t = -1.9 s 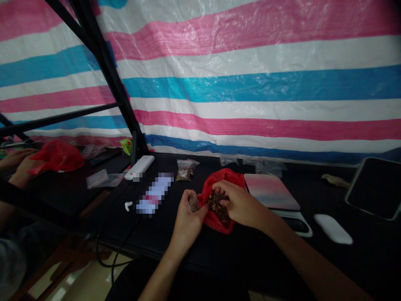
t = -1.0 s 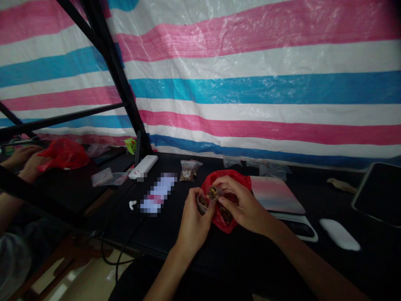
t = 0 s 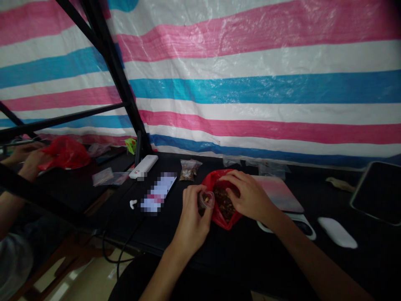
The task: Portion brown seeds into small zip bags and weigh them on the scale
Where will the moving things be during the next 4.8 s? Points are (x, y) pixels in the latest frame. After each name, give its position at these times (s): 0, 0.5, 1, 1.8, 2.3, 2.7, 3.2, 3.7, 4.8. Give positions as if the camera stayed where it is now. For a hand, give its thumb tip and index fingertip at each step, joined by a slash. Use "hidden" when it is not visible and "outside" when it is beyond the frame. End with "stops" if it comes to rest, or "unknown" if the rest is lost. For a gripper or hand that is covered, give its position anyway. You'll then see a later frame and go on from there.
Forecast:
small clear zip bag of seeds: (206, 200) (219, 194) (215, 195) (216, 186) (230, 186) (267, 186) (269, 190) (263, 183) (231, 188)
small clear plastic scoop cup: (224, 188) (233, 187) (231, 188) hidden hidden (234, 196) stops
left hand: (210, 201)/(209, 191) (213, 193)/(222, 184) (211, 195)/(221, 179) (224, 195)/(213, 166) (208, 179)/(208, 173) (186, 197)/(190, 199) (210, 189)/(215, 184) (204, 183)/(208, 177) (197, 181)/(201, 176)
right hand: (229, 189)/(219, 182) (237, 176)/(229, 176) (234, 178)/(225, 180) (225, 187)/(223, 189) (236, 171)/(236, 164) (265, 171)/(255, 167) (265, 163)/(257, 162) (260, 193)/(258, 173) (228, 190)/(218, 179)

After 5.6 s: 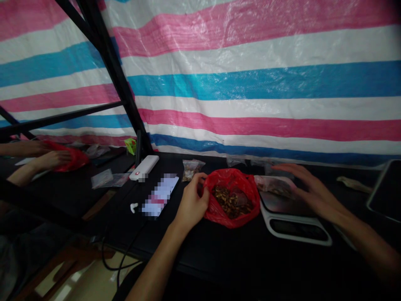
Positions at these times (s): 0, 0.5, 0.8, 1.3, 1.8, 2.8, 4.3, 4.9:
left hand: (208, 186)/(210, 178) (198, 179)/(198, 176) (191, 177)/(194, 176) (207, 191)/(212, 181) (198, 185)/(201, 178) (201, 181)/(204, 179) (206, 188)/(211, 180) (203, 182)/(204, 176)
right hand: (284, 185)/(273, 170) (284, 180)/(277, 171) (281, 182)/(274, 172) (277, 184)/(272, 172) (277, 182)/(272, 172) (268, 190)/(264, 172) stops

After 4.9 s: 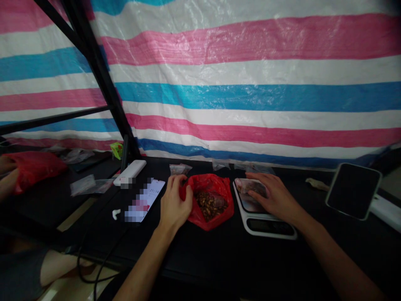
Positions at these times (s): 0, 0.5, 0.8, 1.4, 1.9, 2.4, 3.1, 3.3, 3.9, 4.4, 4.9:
small clear zip bag of seeds: (252, 189) (250, 188) (246, 187) (221, 198) (222, 201) (224, 203) (258, 189) (258, 189) (257, 188) (257, 188) (230, 193)
left hand: (188, 186)/(188, 180) (177, 181)/(179, 177) stops
right hand: (249, 190)/(246, 176) (245, 193)/(242, 176) (244, 191)/(239, 178) (223, 200)/(211, 189) (222, 202)/(210, 191) (222, 204)/(211, 192) (254, 190)/(245, 172) (270, 183)/(257, 170) (263, 193)/(249, 173) (255, 191)/(247, 173) (238, 195)/(225, 182)

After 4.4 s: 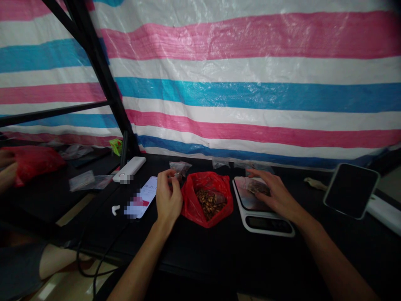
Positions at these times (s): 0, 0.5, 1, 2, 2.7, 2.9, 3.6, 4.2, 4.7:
small clear zip bag of seeds: (257, 186) (231, 191) (222, 202) (223, 203) (222, 202) (234, 195) (257, 189) (257, 187) (254, 187)
right hand: (255, 190)/(247, 172) (238, 193)/(226, 180) (231, 203)/(211, 191) (233, 204)/(212, 191) (224, 204)/(213, 189) (234, 195)/(225, 179) (265, 187)/(252, 169) (260, 192)/(246, 173) (252, 190)/(245, 172)

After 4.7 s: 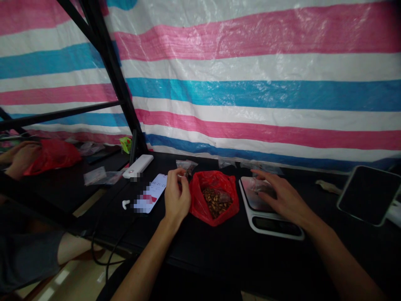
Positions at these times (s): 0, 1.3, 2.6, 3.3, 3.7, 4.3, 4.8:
small clear zip bag of seeds: (261, 187) (247, 193) (216, 202) (216, 205) (217, 189) stops
left hand: (184, 177)/(186, 173) (206, 206)/(215, 196) (205, 199)/(213, 197) (218, 210)/(222, 205) (214, 179)/(216, 184) (216, 182)/(218, 184) (215, 183)/(219, 185)
right hand: (259, 190)/(252, 172) (244, 191)/(248, 191) (231, 200)/(226, 196) (230, 200)/(225, 188) (224, 178)/(219, 167) (228, 181)/(225, 166) (227, 184)/(224, 167)

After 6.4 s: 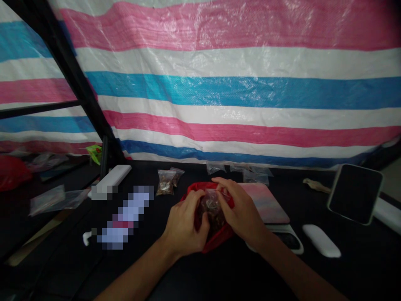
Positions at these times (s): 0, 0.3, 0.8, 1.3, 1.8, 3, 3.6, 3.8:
small clear zip bag of seeds: (212, 206) (213, 200) (201, 189) (171, 178) (160, 180) stops
empty clear zip bag: hidden hidden (255, 174) (255, 174) (255, 174) (260, 174) (243, 174) (219, 196)
left hand: (205, 213)/(208, 196) (204, 200)/(206, 194) (202, 195)/(198, 178) (179, 180)/(180, 174) (190, 190)/(193, 187) (207, 180)/(212, 176) (225, 192)/(222, 174) (221, 185)/(225, 182)
right hand: (219, 191)/(211, 181) (219, 189)/(213, 180) (225, 186)/(219, 178) (257, 172)/(253, 181) (258, 173)/(253, 180) (258, 174)/(255, 180) (244, 174)/(244, 172) (225, 190)/(223, 186)

